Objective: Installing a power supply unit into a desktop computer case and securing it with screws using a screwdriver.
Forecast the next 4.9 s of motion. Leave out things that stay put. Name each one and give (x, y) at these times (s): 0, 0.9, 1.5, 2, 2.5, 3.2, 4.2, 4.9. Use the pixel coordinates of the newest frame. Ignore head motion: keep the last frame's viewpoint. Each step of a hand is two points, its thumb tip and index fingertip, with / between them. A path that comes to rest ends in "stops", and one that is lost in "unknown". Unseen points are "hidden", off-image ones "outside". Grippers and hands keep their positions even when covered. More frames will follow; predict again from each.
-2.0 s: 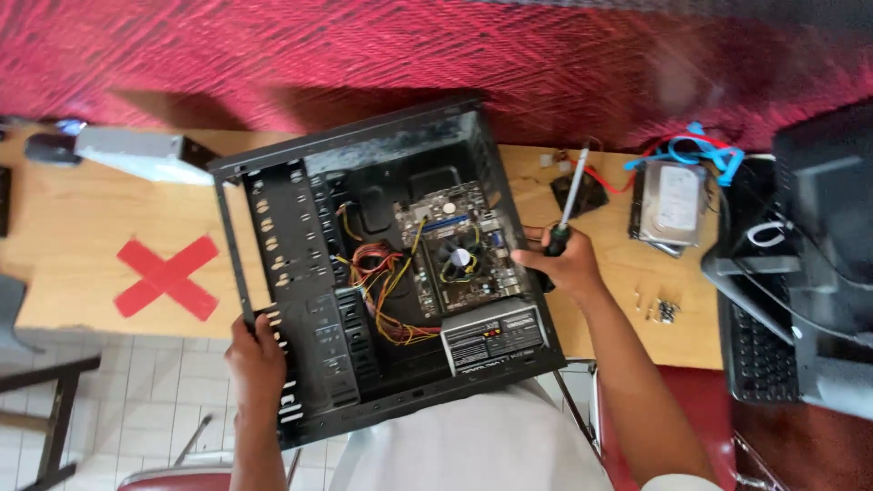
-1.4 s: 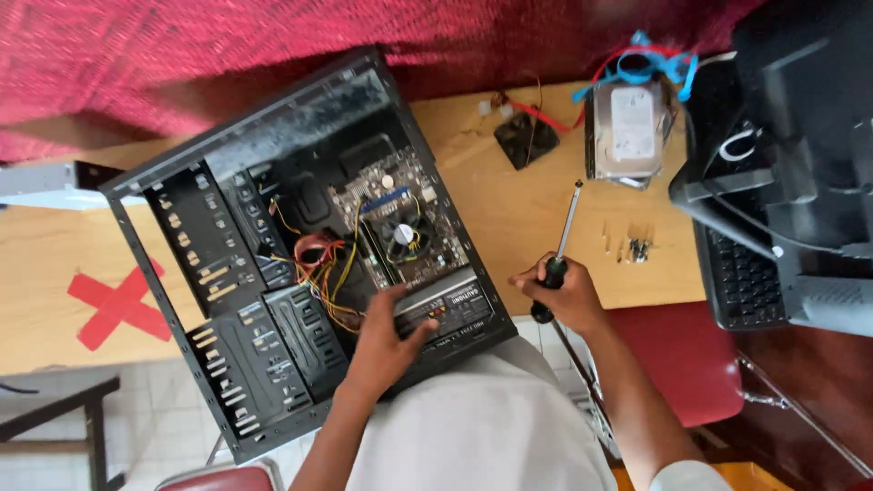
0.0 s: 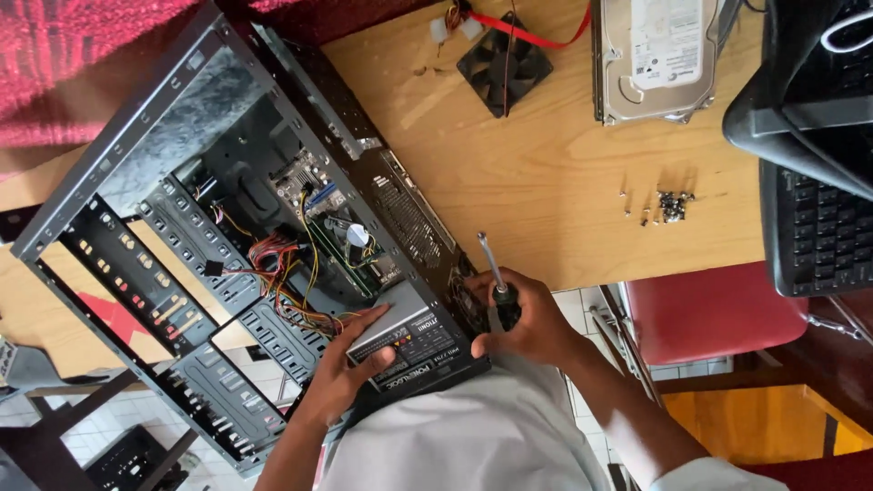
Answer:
green-handled screwdriver: (499, 284) (563, 269) (554, 269) (553, 264) (554, 258) (544, 241) stops
small silver screw: (482, 236) (469, 291) (459, 294) (457, 291) (453, 295) (455, 284) stops
left hand: (388, 350)/(388, 308) (389, 345)/(389, 308) (389, 345)/(389, 309) (386, 350)/(388, 311) (384, 349)/(383, 314) (397, 414)/(362, 331) (397, 430)/(355, 338) (397, 424)/(358, 338)
right hand: (472, 353)/(494, 304) (556, 271)/(573, 257) (547, 271)/(563, 258) (562, 245)/(572, 254) (557, 273)/(559, 241) (584, 244)/(556, 232) (586, 253)/(572, 229) (585, 256)/(564, 225)

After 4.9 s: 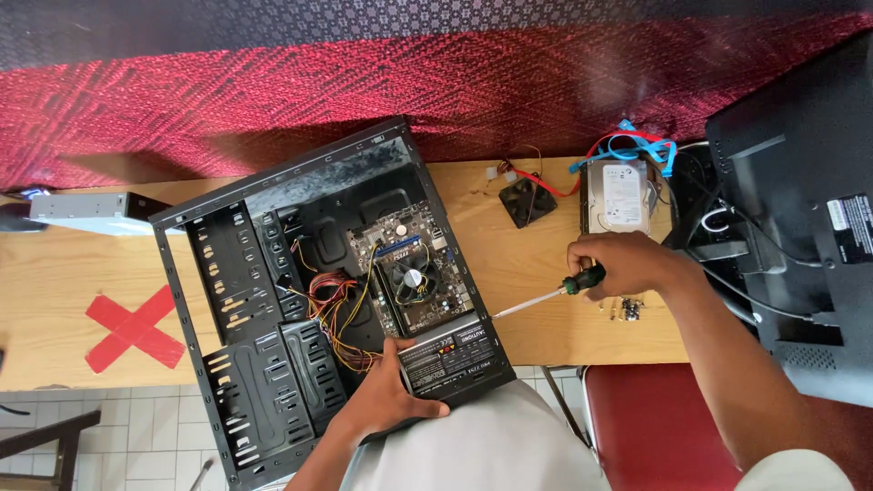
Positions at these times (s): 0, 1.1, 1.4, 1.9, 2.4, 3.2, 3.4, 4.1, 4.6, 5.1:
right hand: (594, 300)/(581, 277) (594, 299)/(580, 275) (589, 297)/(579, 277) (579, 292)/(563, 275) (596, 293)/(571, 256) (595, 293)/(578, 277) (604, 297)/(586, 265) (593, 280)/(578, 273) (600, 290)/(587, 268) (600, 299)/(579, 273)

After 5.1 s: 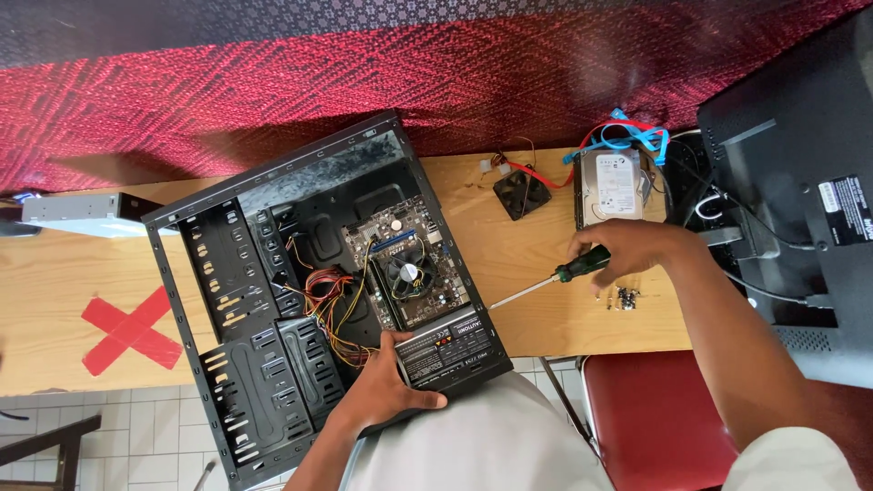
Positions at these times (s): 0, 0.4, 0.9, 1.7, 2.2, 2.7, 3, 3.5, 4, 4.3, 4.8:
right hand: (595, 286)/(575, 262) (600, 280)/(576, 250) (588, 267)/(590, 264) (595, 267)/(584, 258) (608, 281)/(581, 246) (601, 272)/(590, 255) (613, 265)/(591, 234) (627, 240)/(612, 233) (637, 236)/(613, 216) stops

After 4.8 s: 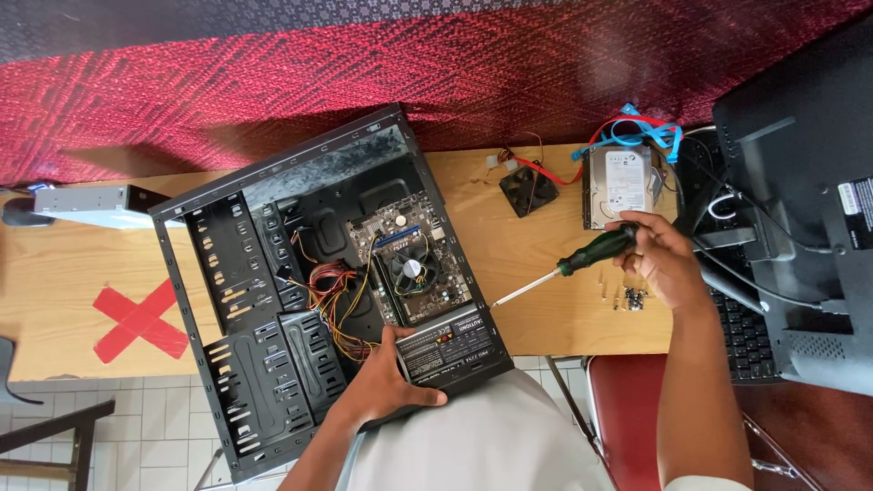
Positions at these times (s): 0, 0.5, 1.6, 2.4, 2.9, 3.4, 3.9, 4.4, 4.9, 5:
right hand: (640, 235)/(621, 219) (636, 236)/(619, 228) (638, 234)/(618, 234) (632, 240)/(619, 234) (616, 292)/(607, 263) (601, 260)/(622, 262) (605, 284)/(602, 255) (590, 266)/(605, 277) (609, 282)/(574, 251) (607, 281)/(577, 251)

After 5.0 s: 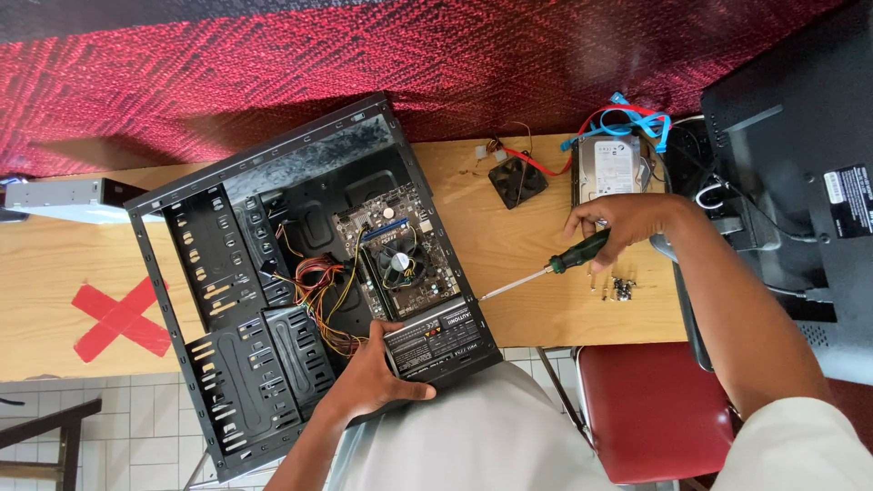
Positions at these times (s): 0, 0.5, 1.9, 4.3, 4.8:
green-handled screwdriver: (552, 266) (553, 263) (556, 271) (630, 258) (610, 266)
right hand: (596, 270)/(566, 240) (595, 270)/(562, 236) (586, 268)/(571, 261) (585, 274)/(605, 272) (569, 286)/(588, 285)

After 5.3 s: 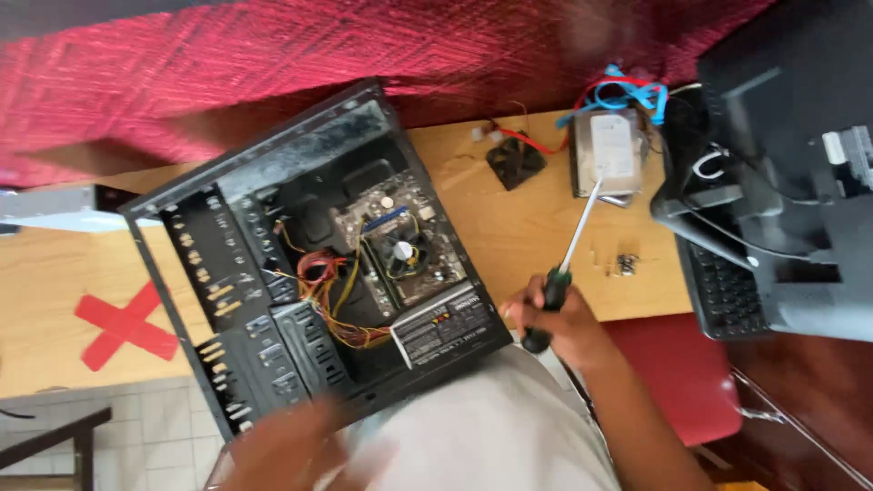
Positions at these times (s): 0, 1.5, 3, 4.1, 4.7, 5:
green-handled screwdriver: (561, 273) (519, 362) (589, 286) (581, 297) (590, 291) (588, 283)
power supply unit: (439, 325) (439, 325) (435, 331) (430, 342) (440, 331) (442, 327)
small silver screw: hidden (417, 346) (515, 309) (513, 325) stops
left hand: (415, 422)/(425, 406) (415, 354)/(400, 351) (449, 367)/(421, 386) (437, 383)/(387, 391) (451, 380)/(414, 366) (452, 380)/(413, 362)
right hand: (513, 317)/(539, 310) (533, 384)/(523, 345) (583, 291)/(594, 284) (572, 301)/(586, 291) (578, 300)/(605, 288) (580, 301)/(598, 278)

